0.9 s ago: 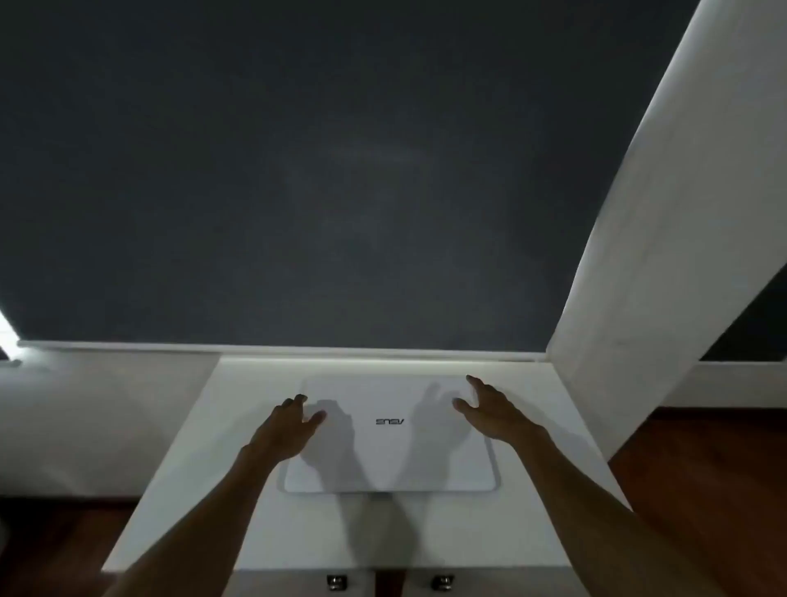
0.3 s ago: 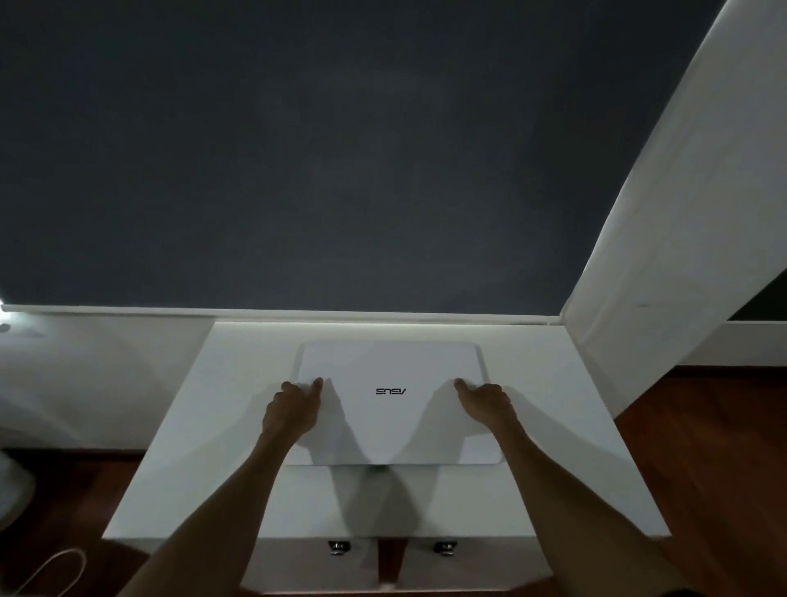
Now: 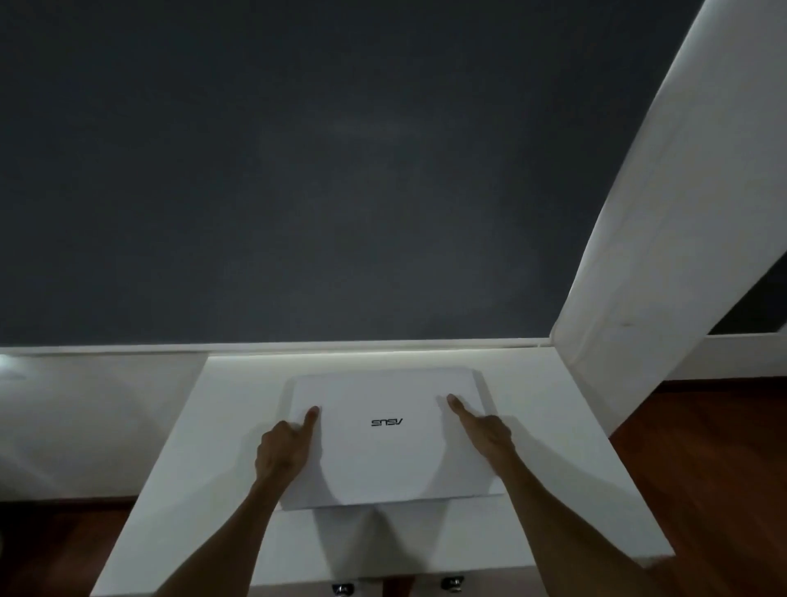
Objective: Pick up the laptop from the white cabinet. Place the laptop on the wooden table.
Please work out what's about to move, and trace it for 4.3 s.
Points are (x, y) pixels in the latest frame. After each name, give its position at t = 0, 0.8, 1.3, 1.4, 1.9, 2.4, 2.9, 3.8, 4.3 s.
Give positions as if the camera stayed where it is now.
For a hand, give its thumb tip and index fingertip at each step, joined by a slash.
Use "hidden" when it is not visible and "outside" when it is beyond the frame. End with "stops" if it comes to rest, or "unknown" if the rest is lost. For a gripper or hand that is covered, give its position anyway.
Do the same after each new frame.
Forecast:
white ASUS laptop: (387, 433) (542, 359) outside outside hidden hidden hidden outside outside
left hand: (315, 405)/(299, 441) (442, 287)/(421, 303) outside outside unknown
right hand: (449, 394)/(472, 434) (710, 349)/(678, 373) unknown

